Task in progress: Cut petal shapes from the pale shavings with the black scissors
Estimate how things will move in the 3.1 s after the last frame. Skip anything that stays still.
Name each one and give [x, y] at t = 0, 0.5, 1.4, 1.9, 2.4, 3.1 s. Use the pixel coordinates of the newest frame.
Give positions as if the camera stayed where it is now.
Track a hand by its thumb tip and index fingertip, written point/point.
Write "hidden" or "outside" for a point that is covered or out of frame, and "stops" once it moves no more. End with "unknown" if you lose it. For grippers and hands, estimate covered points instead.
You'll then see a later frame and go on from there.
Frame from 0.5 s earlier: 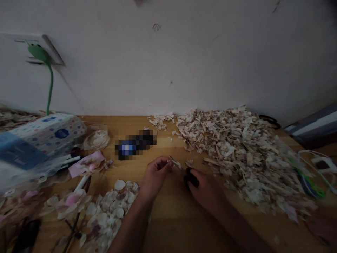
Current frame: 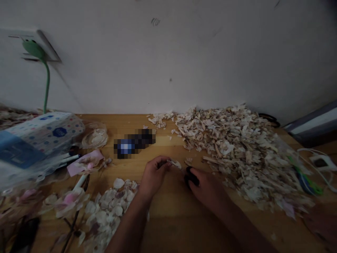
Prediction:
black scissors: [189, 175] [190, 168] [184, 169] [183, 172] [183, 178] [182, 178]
pale shaving: [172, 162] [165, 158] [162, 157] [165, 159] [167, 156] [168, 158]
left hand: [172, 163]/[173, 162] [168, 158]/[163, 159] [166, 157]/[163, 159] [169, 158]/[167, 160] [167, 157]/[168, 159] [170, 160]/[169, 163]
right hand: [191, 179]/[187, 178] [189, 172]/[187, 173] [186, 177]/[185, 169] [182, 178]/[184, 179] [179, 182]/[183, 187] [181, 182]/[180, 186]

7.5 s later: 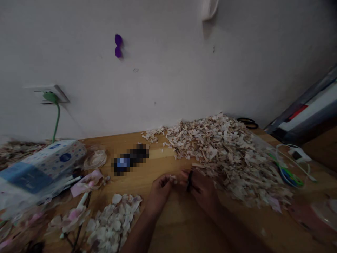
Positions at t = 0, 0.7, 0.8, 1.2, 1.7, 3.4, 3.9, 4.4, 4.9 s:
black scissors: [190, 180] [186, 186] [186, 185] [189, 182] [189, 181] hidden [268, 209] [299, 189] [290, 240]
pale shaving: [174, 180] [178, 183] [177, 182] [180, 183] [179, 183] hidden hidden hidden hidden
left hand: [176, 178]/[177, 181] [180, 185]/[181, 186] [182, 190]/[181, 184] [179, 185]/[183, 187] [182, 188]/[184, 187] [227, 172]/[228, 175] [198, 172]/[198, 159] [203, 156]/[205, 155] [219, 162]/[225, 156]
right hand: [184, 183]/[180, 172] [188, 185]/[178, 180] [189, 185]/[179, 180] [184, 185]/[182, 183] [183, 183]/[182, 182] unknown

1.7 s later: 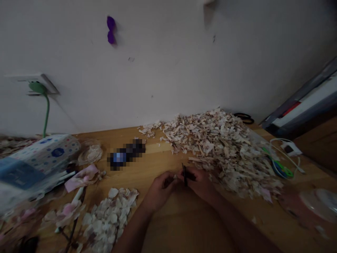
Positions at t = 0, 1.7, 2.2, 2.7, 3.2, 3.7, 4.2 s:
black scissors: [185, 175] hidden [260, 199] [290, 181] [278, 227] [282, 234] [277, 233]
left hand: [179, 181]/[180, 180] [223, 165]/[223, 169] [194, 166]/[194, 154] [199, 150]/[201, 150] [215, 156]/[221, 150] [238, 170]/[241, 167] unknown

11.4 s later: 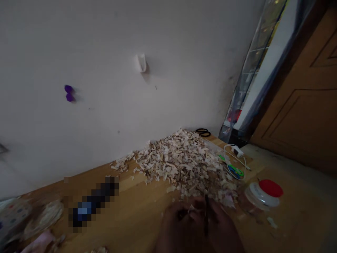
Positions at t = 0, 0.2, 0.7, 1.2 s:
black scissors: [206, 213] [176, 204] [154, 203] hidden
pale shaving: [192, 209] [165, 203] [144, 202] [130, 201]
left hand: [195, 211]/[197, 215] [163, 203]/[167, 208] [145, 206]/[143, 198] [129, 204]/[134, 204]
right hand: [198, 211]/[196, 202] [166, 203]/[168, 198] [146, 200]/[149, 199] unknown

